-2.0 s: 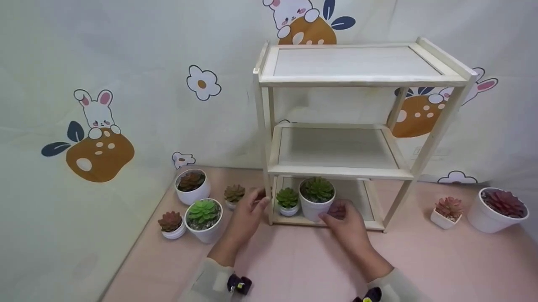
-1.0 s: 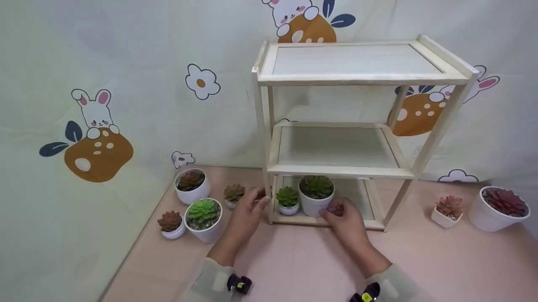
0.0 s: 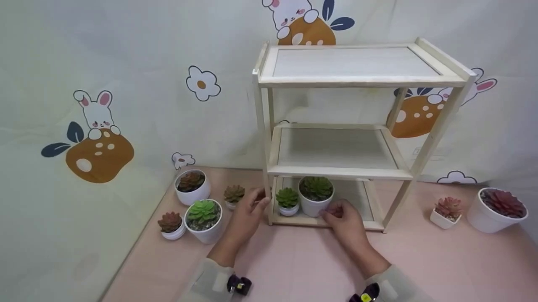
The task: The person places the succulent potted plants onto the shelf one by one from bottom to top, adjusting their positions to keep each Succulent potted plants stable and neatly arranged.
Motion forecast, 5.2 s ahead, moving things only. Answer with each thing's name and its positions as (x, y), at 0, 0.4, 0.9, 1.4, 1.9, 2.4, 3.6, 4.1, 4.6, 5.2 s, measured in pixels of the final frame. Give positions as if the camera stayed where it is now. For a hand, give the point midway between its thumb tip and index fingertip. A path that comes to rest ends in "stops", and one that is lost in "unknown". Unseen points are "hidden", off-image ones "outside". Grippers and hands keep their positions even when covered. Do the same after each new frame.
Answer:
right hand: (322, 214) (322, 215) (324, 215) (327, 217) (335, 219) (356, 218) (412, 206) (427, 202) (445, 199) (455, 200)

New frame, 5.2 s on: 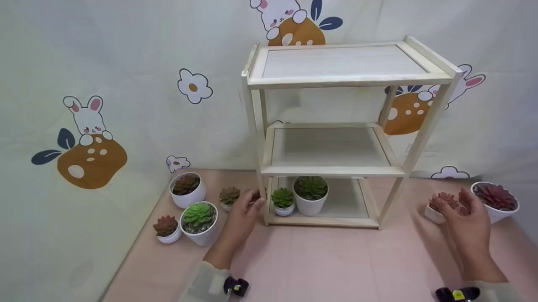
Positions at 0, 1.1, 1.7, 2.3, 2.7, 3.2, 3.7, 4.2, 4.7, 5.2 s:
pink succulent in small square pot: (440, 208) (440, 207) (440, 208) (440, 208) (440, 207) (439, 207) (435, 205) (432, 204) (426, 206) (424, 208)
right hand: (448, 195) (435, 205) (437, 209) (437, 212) (439, 212) (438, 211) (434, 209) (430, 208) (423, 208) (421, 211)

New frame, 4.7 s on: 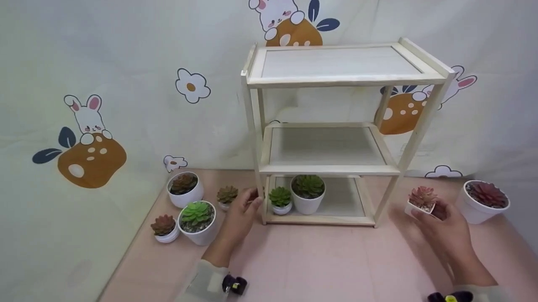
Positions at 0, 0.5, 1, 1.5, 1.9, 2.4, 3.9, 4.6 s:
pink succulent in small square pot: (421, 203) (418, 205) (414, 209) (407, 215) (396, 217) (379, 217) (350, 216) (348, 212)
right hand: (417, 206) (416, 209) (411, 214) (405, 222) (394, 222) (378, 223) (349, 220) (348, 217)

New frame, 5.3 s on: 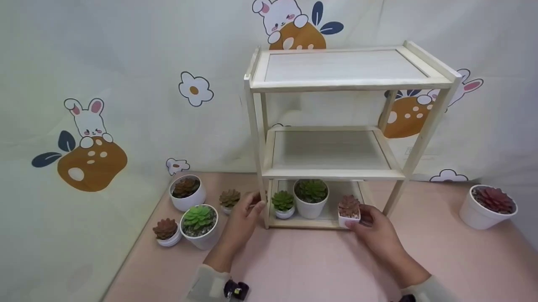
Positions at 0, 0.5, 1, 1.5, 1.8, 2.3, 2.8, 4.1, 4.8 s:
right hand: (349, 216) (348, 214) (349, 214) (350, 217) (350, 218) (350, 218) (350, 220) (426, 209) (478, 202)

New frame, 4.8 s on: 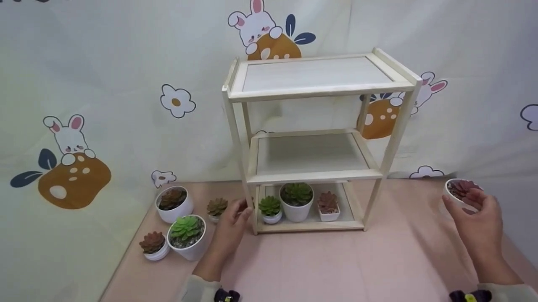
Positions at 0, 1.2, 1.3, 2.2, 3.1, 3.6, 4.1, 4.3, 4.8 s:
red succulent in large round white pot: (462, 194) (463, 199) (463, 199) (463, 200) (463, 199) (461, 199) (459, 197) (456, 196) (451, 195)
right hand: (453, 195) (470, 196) (470, 196) (460, 202) (460, 203) (460, 202) (455, 200) (453, 199) (445, 198)

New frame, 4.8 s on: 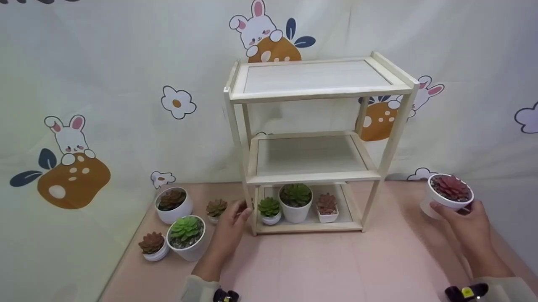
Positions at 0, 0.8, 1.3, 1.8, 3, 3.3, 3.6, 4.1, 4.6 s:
red succulent in large round white pot: (447, 196) (435, 197) (427, 201) (422, 204) (373, 199) (356, 195) (342, 190) (318, 178) (301, 172)
right hand: (442, 199) (428, 200) (420, 203) (416, 208) (369, 202) (352, 199) (337, 195) (315, 184) (300, 177)

